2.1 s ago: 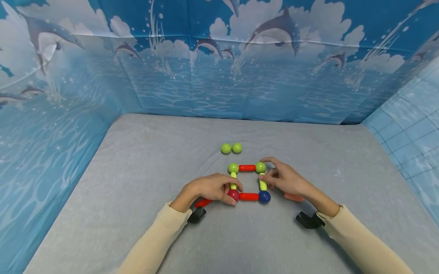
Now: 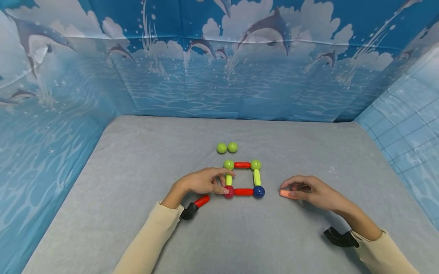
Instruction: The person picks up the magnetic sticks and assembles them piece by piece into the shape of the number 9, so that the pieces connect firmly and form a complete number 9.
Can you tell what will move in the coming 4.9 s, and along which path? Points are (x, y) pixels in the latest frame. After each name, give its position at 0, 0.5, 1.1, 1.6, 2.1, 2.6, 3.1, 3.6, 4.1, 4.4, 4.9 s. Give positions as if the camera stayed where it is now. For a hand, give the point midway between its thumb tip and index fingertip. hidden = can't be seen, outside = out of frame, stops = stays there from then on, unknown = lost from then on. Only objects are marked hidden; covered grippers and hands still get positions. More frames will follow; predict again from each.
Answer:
pink magnetic stick: (289, 194) (290, 195) (280, 203) (263, 208) stops
green magnetic ball: (222, 148) (222, 148) (222, 148) (222, 148) (222, 148) (222, 148) (222, 148) (222, 148) (218, 150) (225, 168) (242, 210)
left hand: (238, 185) (239, 185) (238, 185) (239, 185) (239, 185) (229, 157) (227, 147) (230, 148) (228, 151) (234, 170) (250, 213)
right hand: (292, 191) (292, 196) (280, 202) (269, 198) (267, 196) stops

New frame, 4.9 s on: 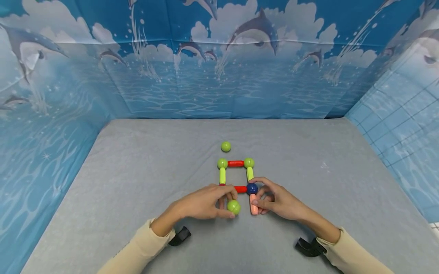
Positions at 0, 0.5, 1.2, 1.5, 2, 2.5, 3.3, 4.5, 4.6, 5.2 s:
green magnetic ball: (234, 207) (251, 227) (254, 223) stops
red magnetic stick: (195, 201) (195, 201) (195, 201) (195, 201) (195, 201) (195, 201) (195, 199) (213, 207) (217, 210) (235, 220)
left hand: (242, 210) (266, 225) (265, 225) (267, 222) (249, 211) (204, 205) (203, 205) (221, 210) (225, 213) (242, 225)
right hand: (257, 192) (257, 191) (259, 189) (259, 189) (257, 194) (256, 193) (257, 194) (257, 200) (258, 203) (259, 221)

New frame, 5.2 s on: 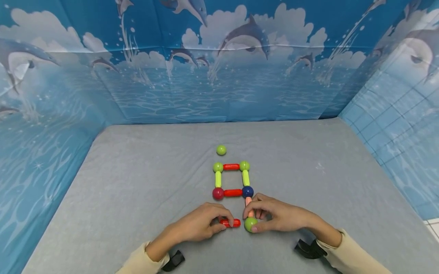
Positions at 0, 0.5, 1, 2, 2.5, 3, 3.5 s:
green magnetic ball: (221, 151) (221, 151) (221, 151) (221, 151) (222, 150) (215, 159) (212, 195)
left hand: (237, 228) (243, 230) (236, 204) (228, 149) (230, 151) (224, 161) (220, 198)

